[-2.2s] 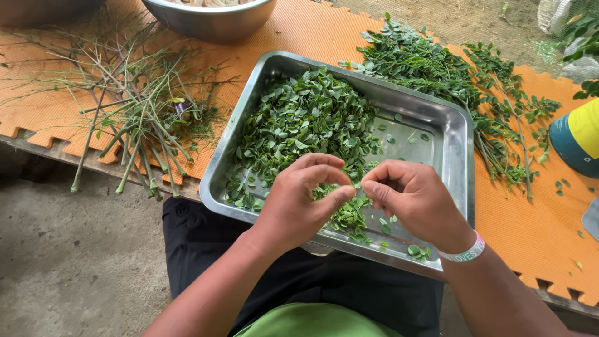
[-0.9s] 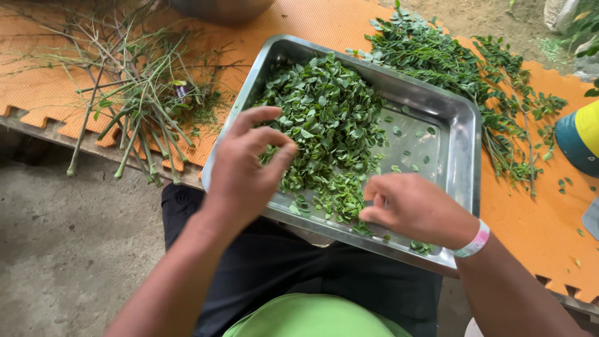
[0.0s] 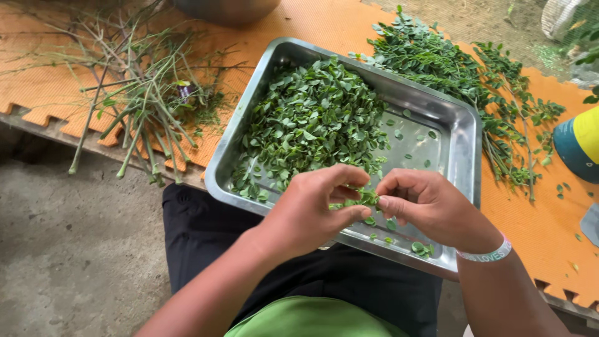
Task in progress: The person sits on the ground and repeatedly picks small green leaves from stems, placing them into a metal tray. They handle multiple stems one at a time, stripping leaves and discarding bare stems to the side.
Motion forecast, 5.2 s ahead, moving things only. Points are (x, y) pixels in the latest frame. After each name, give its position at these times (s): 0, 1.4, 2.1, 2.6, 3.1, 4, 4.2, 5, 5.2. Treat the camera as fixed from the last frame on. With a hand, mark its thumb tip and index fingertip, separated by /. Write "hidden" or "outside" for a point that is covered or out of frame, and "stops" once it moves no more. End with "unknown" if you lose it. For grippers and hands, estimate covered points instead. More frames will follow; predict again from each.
small green leaf sprig: (368, 198) (363, 199) (361, 196) (365, 192) (363, 192) (359, 190) (354, 185) hidden hidden
left hand: (368, 212)/(366, 181) (359, 196)/(350, 174) (359, 197)/(347, 172) (361, 199)/(352, 170) (359, 195)/(351, 167) (357, 192)/(346, 162) (346, 185)/(341, 156) (294, 195)/(306, 185) (299, 193)/(313, 185)
right hand: (382, 202)/(375, 202) (369, 203)/(365, 197) (367, 200)/(365, 193) (371, 197)/(368, 194) (371, 192)/(368, 182) (364, 194)/(362, 185) (364, 187)/(362, 182) (314, 132)/(313, 123) (356, 180)/(348, 173)

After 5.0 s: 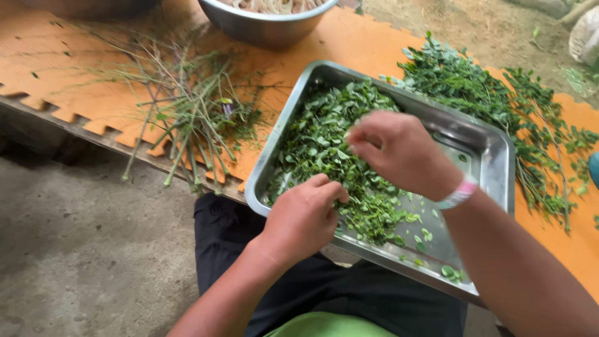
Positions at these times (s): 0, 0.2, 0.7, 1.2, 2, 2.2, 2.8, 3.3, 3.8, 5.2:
small green leaf sprig: hidden hidden (375, 204) (381, 207) (395, 204) (398, 205) (405, 199) hidden hidden hidden
left hand: (329, 209)/(341, 200) (334, 207)/(348, 200) (364, 216)/(366, 197) (385, 216)/(381, 203) (399, 214)/(392, 202) (395, 212)/(391, 205) (387, 204)/(385, 196) (356, 184)/(356, 174) (364, 198)/(362, 187) (350, 181)/(345, 178)
right hand: (352, 149)/(352, 141) (389, 197)/(381, 190) (383, 216)/(381, 206) (388, 214)/(388, 207) (401, 207)/(395, 208) (403, 206)/(398, 208) (414, 201)/(409, 204) (384, 225)/(383, 215) (385, 208)/(384, 208) (378, 209)/(373, 204)

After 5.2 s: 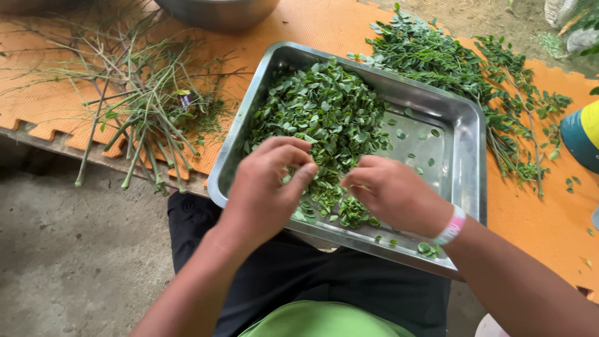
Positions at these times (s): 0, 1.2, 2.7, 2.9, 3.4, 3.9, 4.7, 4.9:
left hand: (313, 167)/(310, 164) (333, 195)/(331, 190) (341, 190)/(333, 183) (338, 182)/(334, 178) (271, 172)/(266, 166) (217, 117)/(206, 100) (356, 192)/(354, 187) (356, 193)/(351, 183)
right hand: (349, 192)/(345, 188) (359, 192)/(363, 189) (353, 182)/(356, 179) (349, 181)/(352, 178) (336, 205)/(341, 205) (361, 169)/(358, 175) (370, 182)/(365, 186) (380, 178)/(373, 182)

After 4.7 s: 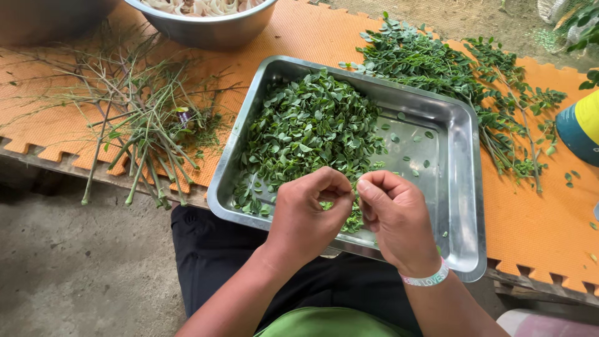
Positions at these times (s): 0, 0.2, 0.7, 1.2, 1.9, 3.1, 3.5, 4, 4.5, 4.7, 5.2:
left hand: (349, 195)/(347, 191) (350, 196)/(345, 186) (339, 184)/(337, 179) (296, 179)/(289, 176) (261, 162)/(237, 129) (347, 199)/(344, 195) (365, 198)/(368, 175) (349, 195)/(348, 173) (368, 205)/(364, 176) (371, 200)/(366, 175) (347, 200)/(343, 171)
right hand: (364, 185)/(359, 189) (373, 180)/(367, 184) (385, 185)/(380, 183) (372, 202)/(374, 200) (338, 191)/(343, 190) (363, 202)/(366, 204) (379, 199)/(380, 198) (402, 195)/(398, 189) (390, 199)/(393, 196) (375, 199)/(376, 195) (367, 199)/(368, 194)

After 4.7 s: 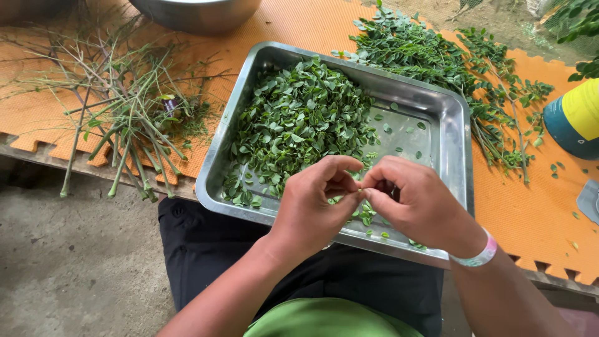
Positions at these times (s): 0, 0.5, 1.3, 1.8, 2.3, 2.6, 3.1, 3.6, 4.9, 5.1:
pile of plucked green leaves: (303, 122) (303, 122) (303, 122) (303, 122) (303, 122) (303, 122) (303, 122) (300, 121) (319, 113) (326, 114)
left hand: (364, 195)/(359, 169) (340, 195)/(337, 165) (338, 201)/(334, 178) (337, 193)/(334, 174) (347, 192)/(347, 166) (336, 192)/(335, 168) (270, 174)/(268, 162) (236, 166)/(232, 151) (287, 153)/(273, 104) (302, 150)/(295, 106)
right hand: (367, 193)/(369, 190) (360, 194)/(361, 189) (343, 204)/(343, 200) (359, 193)/(360, 192) (392, 187)/(389, 179) (405, 211)/(395, 202) (353, 219)/(344, 194) (293, 203)/(273, 167) (389, 128)/(376, 113) (392, 109)/(386, 98)

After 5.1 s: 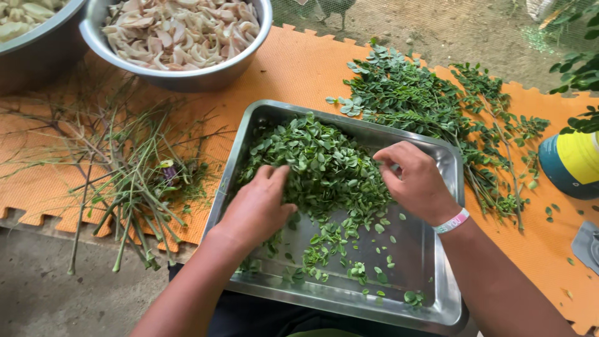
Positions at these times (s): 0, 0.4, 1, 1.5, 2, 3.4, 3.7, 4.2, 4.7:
pile of plucked green leaves: (316, 171) (314, 172) (303, 177) (298, 180) stops
left hand: (294, 210)/(286, 164) (288, 199)/(287, 169) (297, 213)/(294, 193) (328, 187)/(320, 159) (313, 191)/(297, 158) (319, 191)/(316, 181) (310, 199)/(310, 193) (271, 242)/(266, 228) (237, 209)/(197, 175)
right hand: (382, 166)/(376, 155) (358, 180)/(358, 167) (332, 153)/(335, 148) (334, 195)/(334, 188) (329, 199)/(327, 184) (329, 197)/(328, 192) (334, 195)/(334, 192) (246, 173)/(254, 172) (247, 160)/(246, 155)

